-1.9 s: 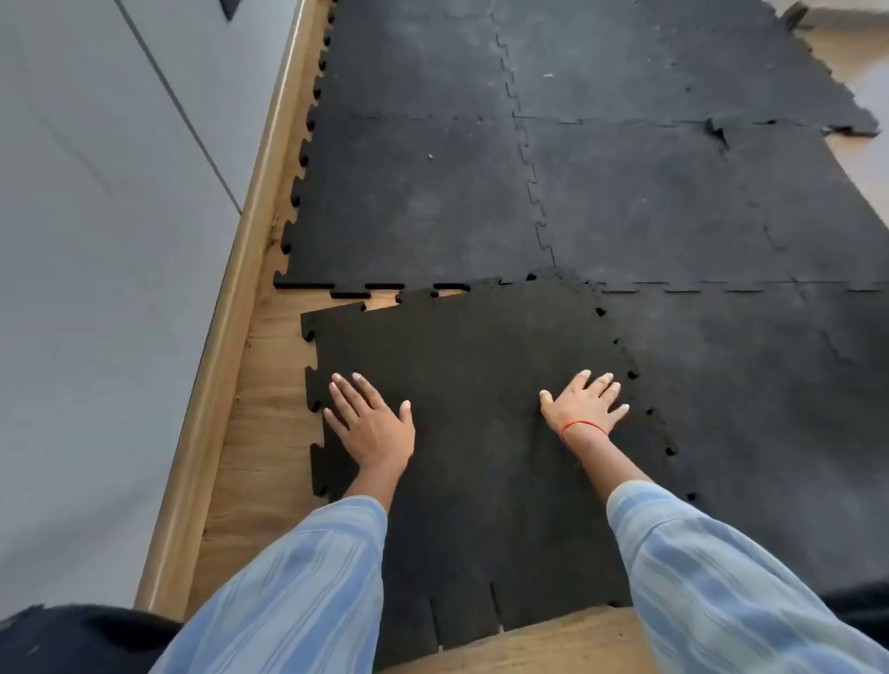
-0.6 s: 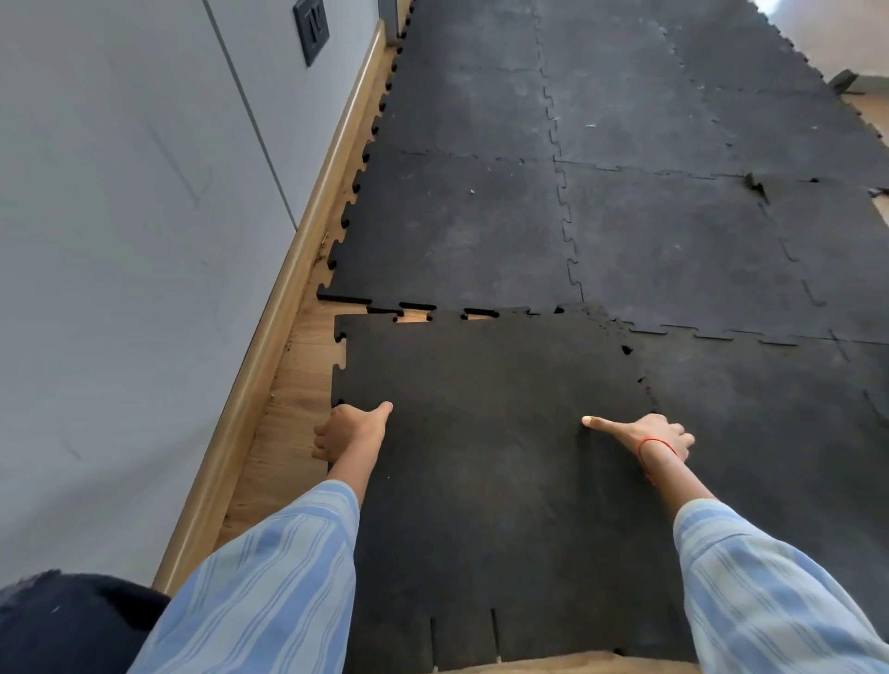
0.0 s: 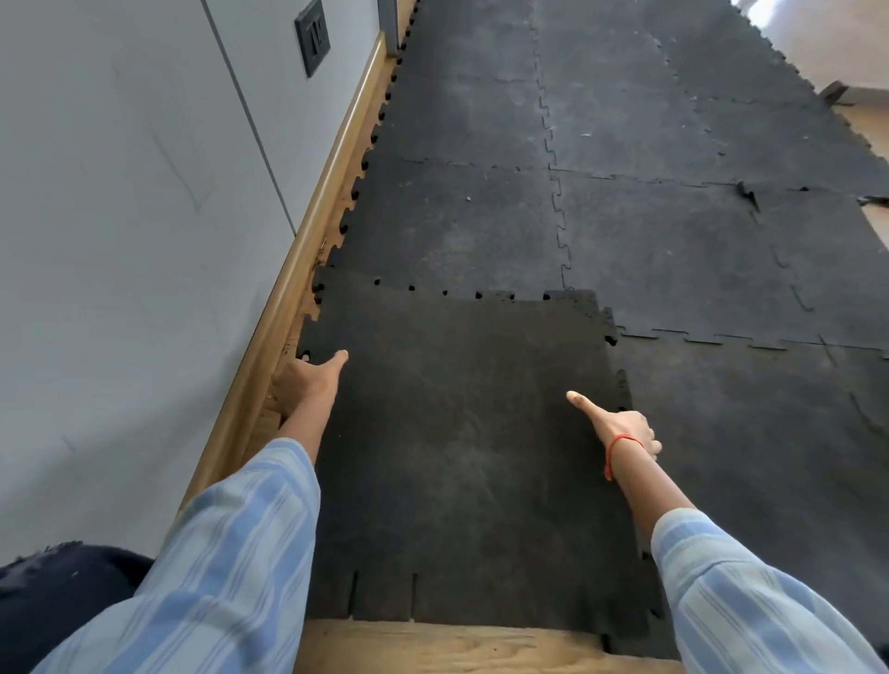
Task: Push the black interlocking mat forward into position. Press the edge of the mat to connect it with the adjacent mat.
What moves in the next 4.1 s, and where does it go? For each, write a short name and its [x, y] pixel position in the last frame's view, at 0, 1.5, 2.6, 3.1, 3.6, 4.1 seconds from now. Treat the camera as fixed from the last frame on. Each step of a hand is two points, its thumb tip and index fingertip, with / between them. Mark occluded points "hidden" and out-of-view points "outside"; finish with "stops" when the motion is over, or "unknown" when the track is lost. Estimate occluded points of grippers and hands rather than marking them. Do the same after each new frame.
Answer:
black interlocking floor mat: [465, 428] [455, 439] [457, 424] [446, 431] stops
left hand: [341, 348]/[298, 361] [449, 404]/[400, 365] [434, 366]/[408, 292] [417, 374]/[388, 304] stops
right hand: [571, 390]/[620, 430] [530, 395]/[607, 383] [535, 392]/[599, 382] [526, 397]/[593, 381] stops

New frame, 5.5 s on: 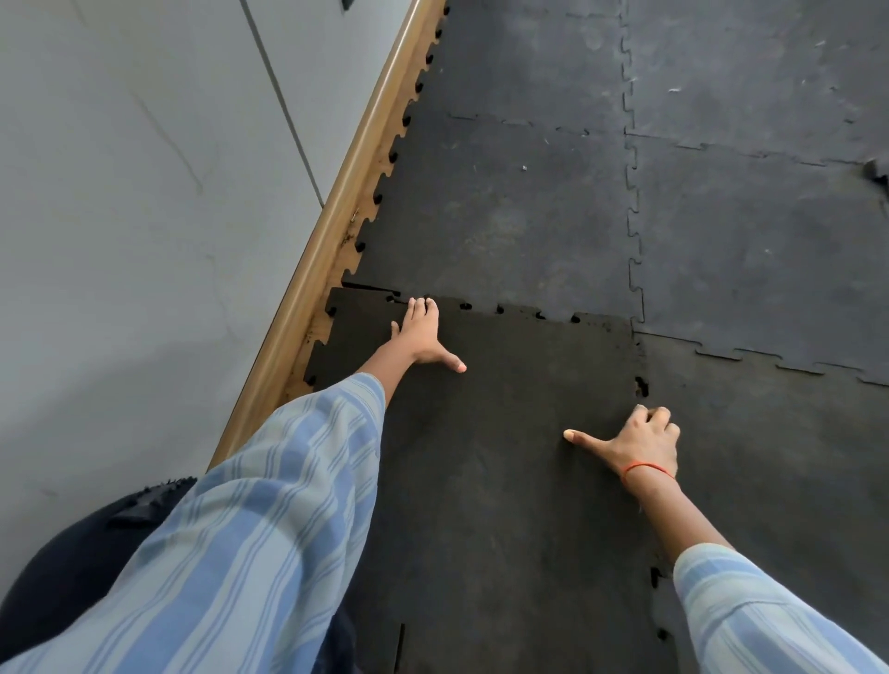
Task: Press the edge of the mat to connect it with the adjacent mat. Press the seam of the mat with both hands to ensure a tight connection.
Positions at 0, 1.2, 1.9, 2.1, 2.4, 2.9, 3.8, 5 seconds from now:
left hand: [461, 370]/[424, 298] [464, 375]/[456, 290] [465, 380]/[463, 294] [463, 384]/[461, 297] [463, 382]/[450, 294] [464, 377]/[436, 290] [561, 426]/[570, 345] [637, 449]/[660, 417]
right hand: [565, 431]/[640, 417] [539, 405]/[524, 297] [519, 399]/[531, 300] [504, 407]/[530, 309] [502, 409]/[529, 316] [535, 391]/[614, 339] [585, 406]/[620, 381] [597, 488]/[644, 466]

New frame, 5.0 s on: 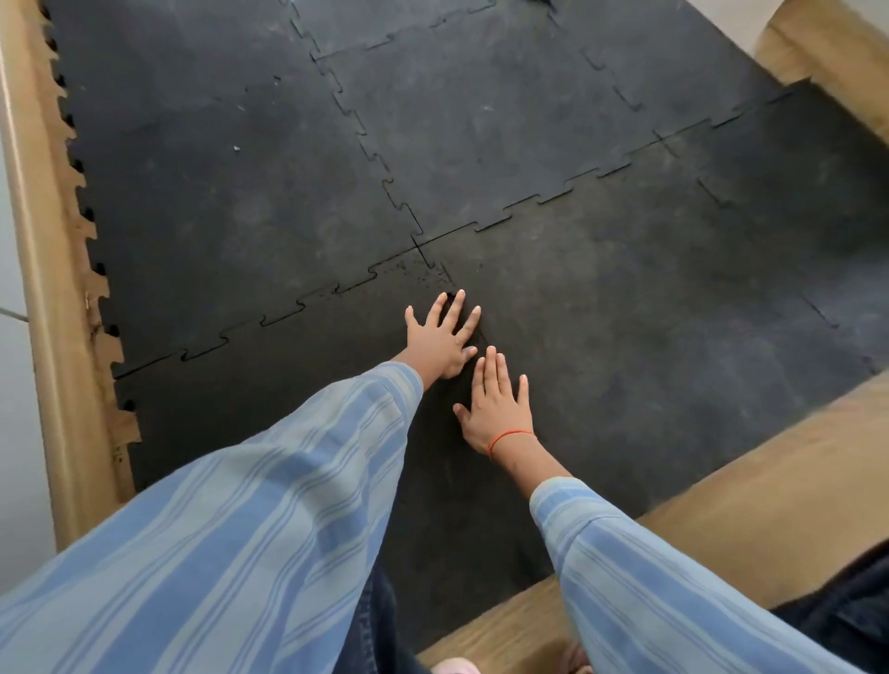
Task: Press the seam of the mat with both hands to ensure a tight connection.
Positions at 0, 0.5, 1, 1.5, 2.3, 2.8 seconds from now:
left hand: [472, 344]/[475, 306] [475, 351]/[464, 308] [476, 349]/[465, 307] [476, 350]/[454, 303] [423, 304]/[415, 272] [375, 320]/[355, 290]
right hand: [457, 398]/[484, 354] [476, 464]/[513, 418] [496, 487]/[516, 444] [478, 457]/[495, 412] [438, 332]/[442, 294] [397, 308]/[400, 270]

